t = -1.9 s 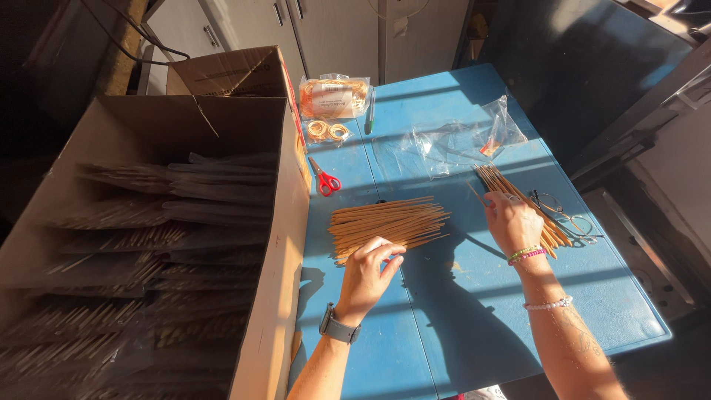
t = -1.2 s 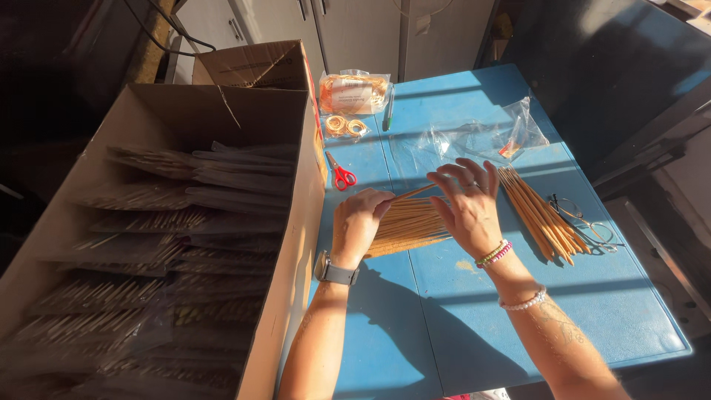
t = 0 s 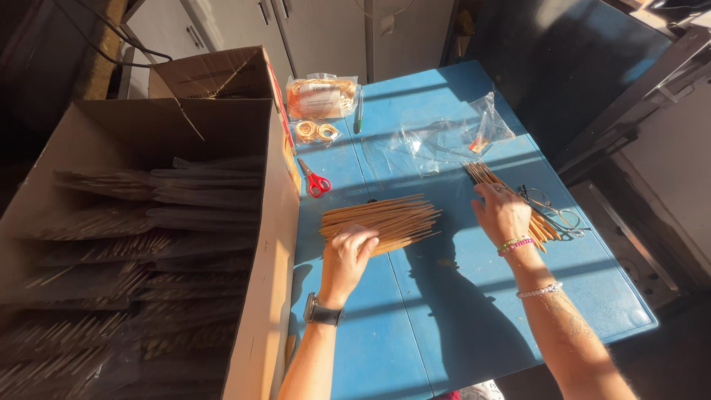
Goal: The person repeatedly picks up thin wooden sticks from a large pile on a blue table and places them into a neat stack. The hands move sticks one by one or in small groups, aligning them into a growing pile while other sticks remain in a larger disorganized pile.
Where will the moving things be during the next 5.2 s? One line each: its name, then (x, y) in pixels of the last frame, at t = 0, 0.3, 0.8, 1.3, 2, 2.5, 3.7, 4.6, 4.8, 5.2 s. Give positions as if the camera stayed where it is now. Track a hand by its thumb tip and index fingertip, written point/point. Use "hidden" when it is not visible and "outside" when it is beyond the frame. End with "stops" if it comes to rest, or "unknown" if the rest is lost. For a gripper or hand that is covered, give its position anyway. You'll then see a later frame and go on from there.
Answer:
thin wooden stick: hidden hidden (449, 194) (381, 208) (375, 205) hidden hidden hidden hidden hidden
thin wooden stick: hidden hidden hidden hidden hidden hidden (461, 184) (373, 206) stops
left hand: (375, 238)/(379, 236) (391, 255)/(394, 251) (410, 243)/(411, 227) (363, 224)/(369, 216) (360, 216)/(362, 213) (360, 212)/(362, 211) (394, 233)/(399, 221) (358, 218)/(359, 214) stops
right hand: (475, 200)/(477, 191) (483, 211)/(492, 206) (440, 206)/(438, 200) (412, 209)/(414, 203) (394, 208)/(389, 207) (449, 194)/(438, 190) (460, 187)/(461, 189) (390, 205)/(390, 205) (388, 210)/(386, 209) (405, 202)/(401, 201)

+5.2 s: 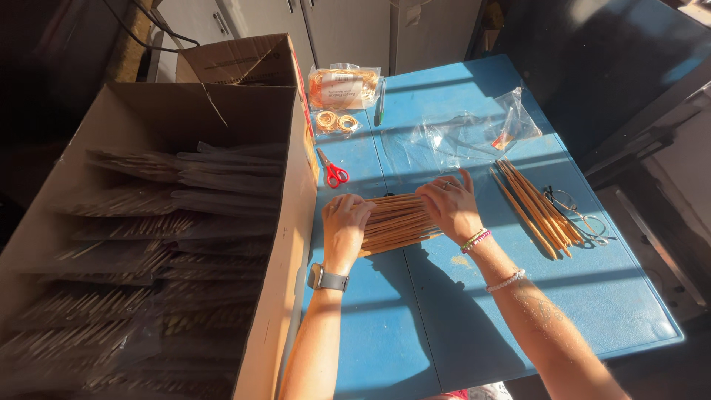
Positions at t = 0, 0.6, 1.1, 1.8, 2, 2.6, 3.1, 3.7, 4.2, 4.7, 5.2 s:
thin wooden stick: hidden (508, 202) (442, 202) (396, 199) (395, 199) hidden hidden hidden hidden hidden hidden
thin wooden stick: hidden hidden hidden hidden hidden hidden (509, 210) (446, 202) (395, 199) (396, 198) hidden
left hand: (371, 210)/(373, 207) (393, 235)/(398, 229) (417, 228)/(422, 216) (378, 217)/(382, 211) (376, 218)/(380, 211) (390, 232)/(394, 224) (396, 237)/(397, 229) (407, 228)/(411, 218) (379, 212)/(381, 207) (375, 213)/(378, 207) (399, 239)/(404, 230)
right hand: (423, 197)/(419, 196) (504, 201)/(507, 199) (446, 204)/(442, 196) (413, 205)/(411, 201) (415, 208)/(411, 200) (513, 203)/(520, 191) (508, 206)/(508, 207) (451, 200)/(454, 189) (415, 200)/(413, 198) (424, 204)/(421, 200) (511, 221)/(514, 202)

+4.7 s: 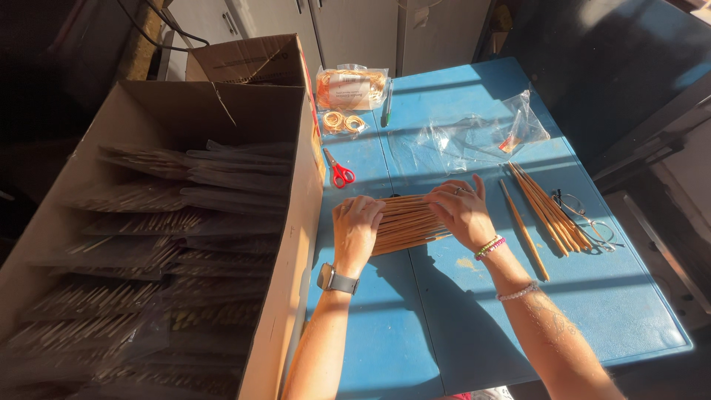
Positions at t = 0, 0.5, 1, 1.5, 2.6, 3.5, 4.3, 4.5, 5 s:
thin wooden stick: (524, 230) (522, 228) (471, 210) (407, 206) hidden hidden hidden hidden hidden
thin wooden stick: hidden hidden hidden hidden hidden (452, 195) (398, 198) stops
left hand: (381, 213)/(383, 207) (404, 240)/(410, 231) (437, 244)/(438, 219) (399, 220)/(405, 215) (400, 239)/(405, 234) (431, 232)/(431, 207) (387, 207)/(390, 202) stops
right hand: (430, 206)/(427, 201) (517, 225)/(521, 205) (459, 218)/(455, 210) (437, 207)/(433, 204) (505, 201)/(509, 188) (448, 199)/(445, 193) (417, 198)/(411, 196) stops

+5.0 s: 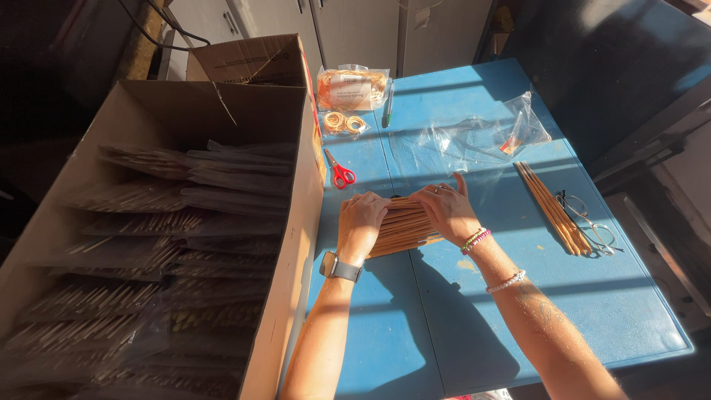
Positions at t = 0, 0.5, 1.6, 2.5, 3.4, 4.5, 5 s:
thin wooden stick: hidden hidden (437, 188) (401, 199) (397, 174) hidden hidden
left hand: (388, 206)/(390, 204) (394, 227)/(399, 219) (406, 216)/(414, 201) (385, 217)/(387, 210) (386, 178)/(390, 174) (419, 259)/(425, 249) (420, 265)/(425, 260)
right hand: (423, 200)/(414, 199) (523, 198)/(524, 184) (455, 194)/(458, 185) (423, 208)/(420, 201) (428, 254)/(431, 237) (541, 213)/(545, 196) (536, 207)/(536, 208)

